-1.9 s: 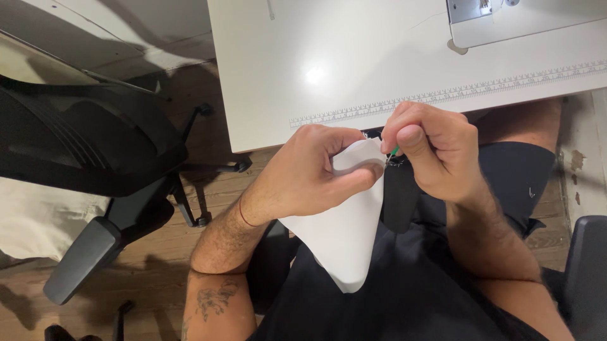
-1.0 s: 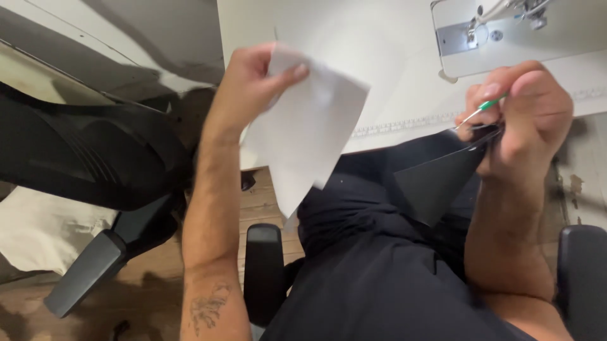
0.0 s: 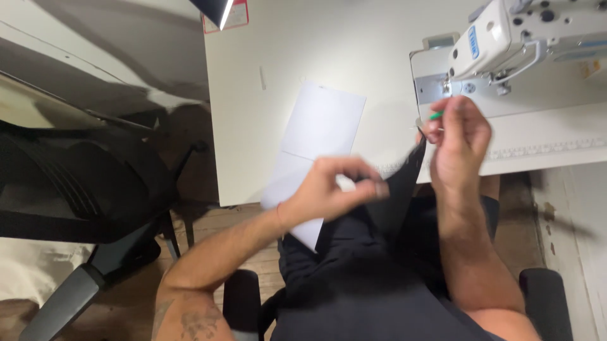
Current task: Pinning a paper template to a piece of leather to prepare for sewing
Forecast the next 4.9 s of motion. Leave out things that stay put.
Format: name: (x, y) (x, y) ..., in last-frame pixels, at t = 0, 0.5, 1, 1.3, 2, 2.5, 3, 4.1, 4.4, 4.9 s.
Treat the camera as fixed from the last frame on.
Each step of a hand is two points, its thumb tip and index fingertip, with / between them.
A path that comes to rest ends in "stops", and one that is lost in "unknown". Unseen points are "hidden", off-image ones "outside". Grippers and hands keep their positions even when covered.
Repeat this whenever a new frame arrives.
white paper template: (311, 152) (311, 152) (311, 152) (313, 171) (323, 175) stops
black leather strip: (394, 199) (262, 325) (218, 315) (113, 290) (171, 86) (170, 101) stops
green seam ripper: (435, 117) (353, 44) (345, 54) (345, 54) (315, 63) (284, 74) (283, 80) (287, 76) (282, 82) (296, 71)
clear plastic seam ripper cap: (263, 78) (263, 78) (263, 78) (263, 78) (263, 78) (262, 81) (269, 87) (270, 84) (272, 87) (287, 73)
left hand: (382, 194)/(379, 183) outside unknown
right hand: (458, 96)/(435, 107) (357, 44)/(354, 36) (335, 85)/(336, 70) (327, 158)/(322, 135) (320, 65)/(321, 65) (294, 75)/(289, 74) (293, 79)/(287, 79) (295, 78)/(290, 74) (290, 82)/(286, 80) (296, 78)/(294, 60)

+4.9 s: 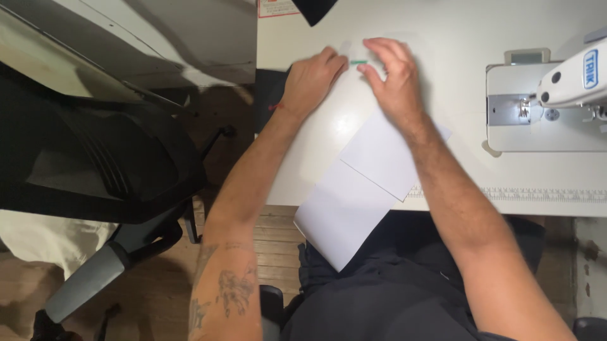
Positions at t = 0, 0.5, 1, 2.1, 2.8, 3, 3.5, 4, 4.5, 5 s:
white paper template: (368, 184) (368, 184) (367, 176) (376, 170) (395, 179) (392, 178) (394, 180) (396, 179) (393, 175) (386, 175)
black leather strip: (272, 90) (341, 43) (411, 90) (348, 172) (326, 74) (311, 72) (339, 81) (349, 75) (342, 77) (342, 77)
green seam ripper: (358, 63) (444, 28) stops
clear plastic seam ripper cap: (347, 63) (426, 30) (425, 21) stops
left hand: (347, 63)/(343, 61) (437, 38)/(434, 22) (424, 73)/(396, 74) (458, 120)/(400, 133) (397, 32)/(368, 41) (355, 35)/(338, 41) (414, 40)/(372, 55) (410, 44)/(370, 33) (383, 152)/(374, 136) (377, 180)/(380, 153)
right hand: (358, 70)/(360, 50) (422, 99)/(426, 84) (415, 136)/(417, 116) (417, 209)/(422, 171) (457, 201)/(440, 194) (456, 203)/(440, 195) (449, 205)/(443, 195) (449, 206)/(444, 195) (447, 200)/(444, 191) (434, 210)/(435, 192)

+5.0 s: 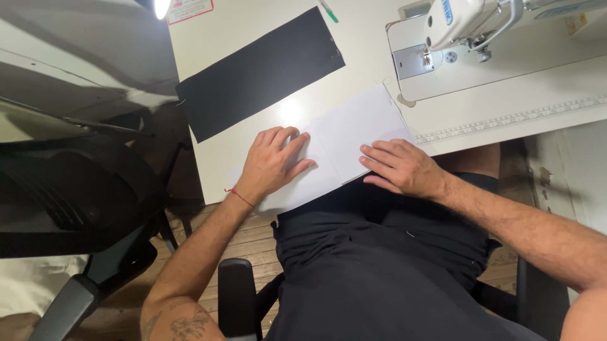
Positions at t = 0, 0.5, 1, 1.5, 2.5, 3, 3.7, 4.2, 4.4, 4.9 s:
white paper template: (321, 154) (326, 149) (302, 153) (334, 161) (344, 175) (342, 174) (353, 166) (360, 173) (366, 173) (369, 171)
left hand: (311, 161)/(307, 136) (351, 181)/(355, 162) (316, 176)/(330, 166) (346, 190)/(359, 177) (408, 130)/(398, 128) (407, 128)/(391, 131) (410, 119)/(396, 120) (425, 131)/(405, 124) (430, 136)/(412, 126) (424, 135)/(413, 129)
right hand: (363, 176)/(360, 159) (409, 125)/(398, 106) (494, 131)/(497, 107) (421, 161)/(415, 177) (427, 112)/(426, 108) (448, 97)/(445, 99) (423, 156)/(423, 150) (436, 164)/(436, 153) (438, 173)/(439, 162) (440, 175)/(441, 160)

